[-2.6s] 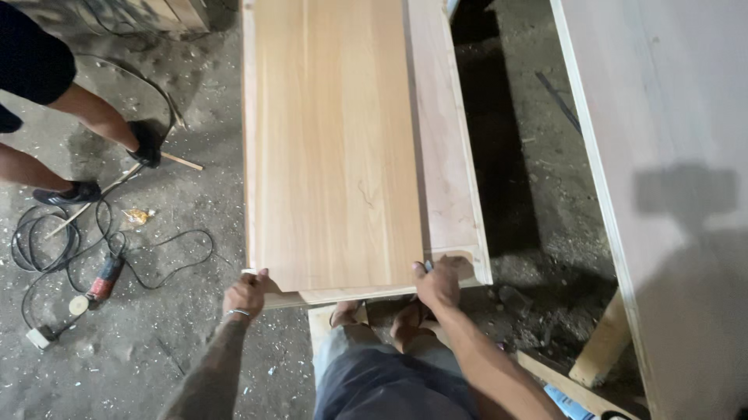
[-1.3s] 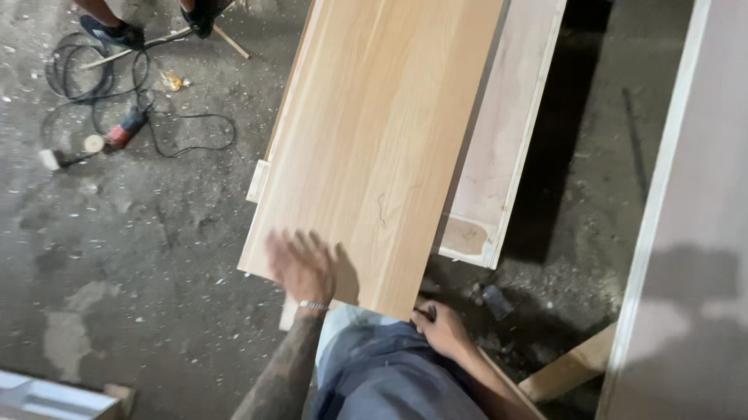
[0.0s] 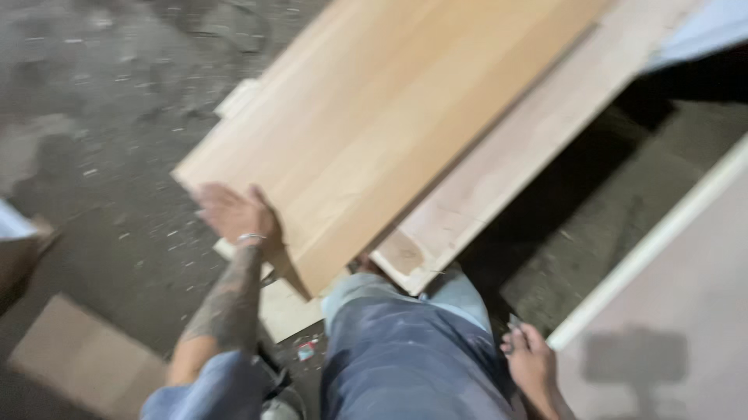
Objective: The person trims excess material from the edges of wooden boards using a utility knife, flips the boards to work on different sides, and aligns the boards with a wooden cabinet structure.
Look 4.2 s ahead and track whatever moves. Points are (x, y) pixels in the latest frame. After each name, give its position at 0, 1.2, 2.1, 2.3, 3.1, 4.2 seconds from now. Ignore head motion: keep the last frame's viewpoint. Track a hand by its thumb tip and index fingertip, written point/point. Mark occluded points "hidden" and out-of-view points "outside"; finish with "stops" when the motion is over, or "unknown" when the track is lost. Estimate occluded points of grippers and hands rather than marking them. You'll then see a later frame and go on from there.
light wood-grain laminated board: (392, 105) (392, 81) (389, 101) (385, 101) (362, 139) (362, 139)
utility knife blade: (514, 323) (582, 14) (561, 30) (540, 50) (409, 184) (290, 312)
left hand: (258, 188)/(216, 183) (412, 155)/(342, 144) (405, 162)/(337, 148) (404, 163)/(338, 148) (271, 353)/(251, 354) (261, 393)/(260, 389)
right hand: (518, 335)/(517, 329) (588, 19)/(587, 5) (569, 36)/(564, 26) (547, 56)/(542, 47) (416, 192)/(409, 184) (302, 313)/(297, 309)

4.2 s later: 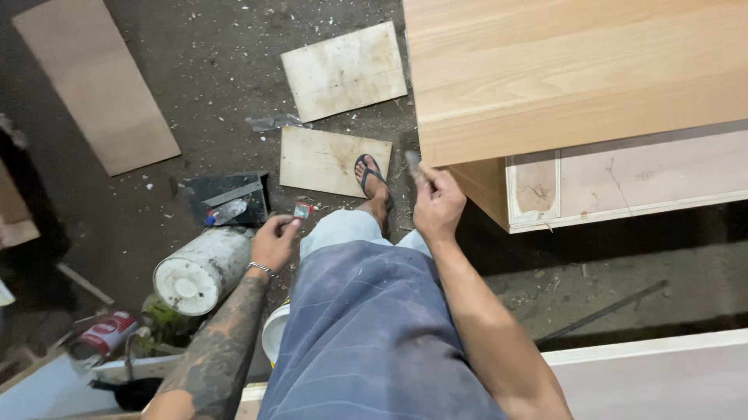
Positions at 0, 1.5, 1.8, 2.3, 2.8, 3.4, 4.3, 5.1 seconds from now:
utility knife blade: (415, 163) (474, 141) (460, 133) (443, 136) (444, 132) (483, 49) outside outside
left hand: (301, 219)/(297, 214) (309, 223)/(306, 222) (386, 197)/(379, 193) (379, 238)/(371, 236) (377, 241)/(371, 240) (407, 157)/(401, 156) (400, 78)/(395, 81) (351, 109)/(349, 120)
right hand: (425, 173)/(425, 166) (478, 154)/(479, 161) (471, 132)/(473, 131) (448, 129)/(445, 133) (445, 136)/(445, 143) (486, 54)/(486, 46) outside outside

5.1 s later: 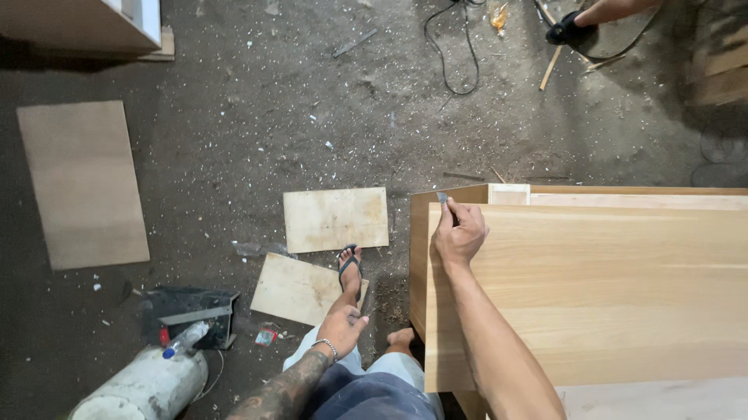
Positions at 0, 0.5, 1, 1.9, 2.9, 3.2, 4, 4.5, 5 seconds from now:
utility knife blade: (443, 199) (439, 202) (432, 212) (440, 223) (428, 327) (423, 360) (427, 398) (454, 381) (434, 376)
left hand: (367, 317)/(360, 318) (359, 337)/(356, 335) (347, 345)/(342, 345) (341, 343)/(334, 341) (345, 366)/(337, 361) (355, 383)/(346, 376) (351, 414)/(345, 405) (350, 415)/(344, 408) (358, 413)/(351, 407)
right hand: (448, 205)/(449, 201) (440, 207)/(438, 208) (437, 214)/(436, 208) (448, 229)/(445, 225) (434, 325)/(436, 330) (430, 358)/(432, 363) (434, 394)/(438, 398) (453, 385)/(451, 381) (434, 387)/(436, 384)

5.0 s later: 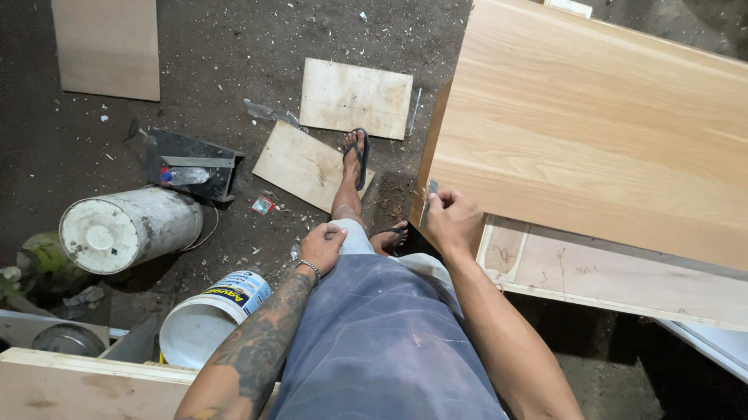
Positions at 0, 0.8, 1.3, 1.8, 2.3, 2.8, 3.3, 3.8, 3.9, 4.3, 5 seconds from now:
utility knife blade: (434, 188) (453, 242) (464, 273) (458, 186) (450, 174) (450, 181) (476, 89) (477, 59) (482, 43) (478, 55) (478, 78)
left hand: (346, 230)/(339, 230) (361, 232)/(358, 225) (419, 220)/(426, 177) (317, 251)/(305, 249) (312, 267)/(304, 268) (323, 245)/(316, 246) (317, 212)/(308, 215) (292, 174)/(286, 184) (298, 161)/(293, 171) (306, 126)/(301, 135) (299, 111)/(296, 122)
right hand: (431, 197)/(434, 198) (425, 237)/(429, 237) (468, 280)/(466, 273) (467, 189)/(459, 182) (454, 173)/(455, 174) (455, 178)/(455, 181) (476, 94)/(480, 88) (481, 58)/(479, 51) (483, 48)/(483, 41) (479, 62)/(475, 58) (497, 69)/(493, 71)

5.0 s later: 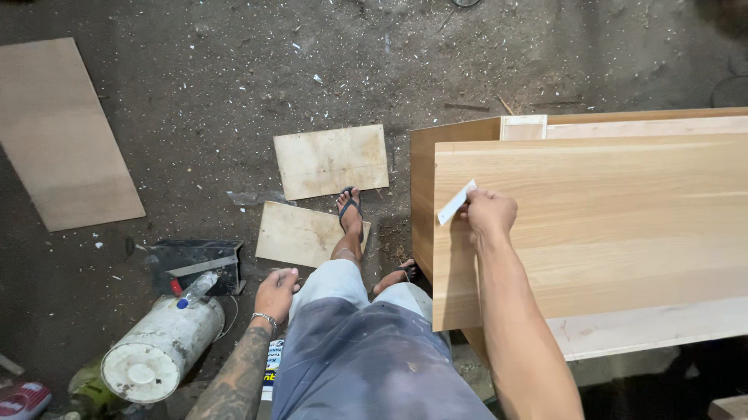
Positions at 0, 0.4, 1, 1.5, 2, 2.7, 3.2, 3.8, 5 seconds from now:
light wood-grain laminated board: (602, 224) (602, 224) (602, 224) (602, 224) (602, 224) (602, 224) (602, 224) (626, 218) (628, 213)
utility knife blade: (456, 203) (452, 190) (451, 173) (439, 162) (435, 164) (475, 232) (507, 371) (700, 263) outside
left hand: (298, 271)/(296, 272) (301, 263)/(299, 263) (300, 251)/(298, 254) (308, 249)/(305, 253) (309, 248)/(307, 252) (407, 207)/(402, 185) (417, 101)/(381, 94) (655, 242)/(635, 199) (657, 227)/(634, 192)
right hand: (472, 193)/(468, 194) (469, 186)/(470, 187) (468, 166)/(473, 172) (462, 159)/(464, 166) (459, 160)/(464, 167) (480, 216)/(482, 210) (518, 362)/(515, 360) (706, 265)/(705, 265) outside

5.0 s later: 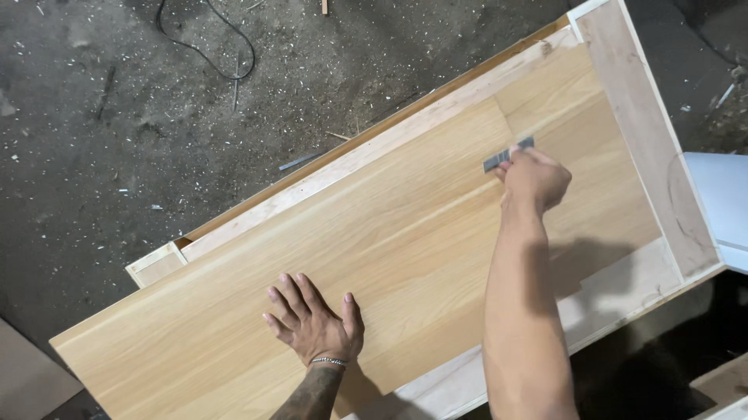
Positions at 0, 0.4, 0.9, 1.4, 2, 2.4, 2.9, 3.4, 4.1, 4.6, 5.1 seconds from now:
utility knife blade: (507, 154) (515, 169) (507, 144) (499, 123) (499, 108) (505, 94) (504, 95) (477, 104) (455, 116) (406, 138) (353, 166)
right hand: (511, 147)/(517, 146) (522, 167)/(528, 165) (516, 142)/(516, 140) (509, 123)/(507, 119) (512, 119)/(498, 102) (515, 109)/(507, 97) (509, 109)/(507, 93) (491, 116)/(487, 99) (464, 129)/(459, 117) (415, 151)/(412, 142) (364, 179)/(359, 168)

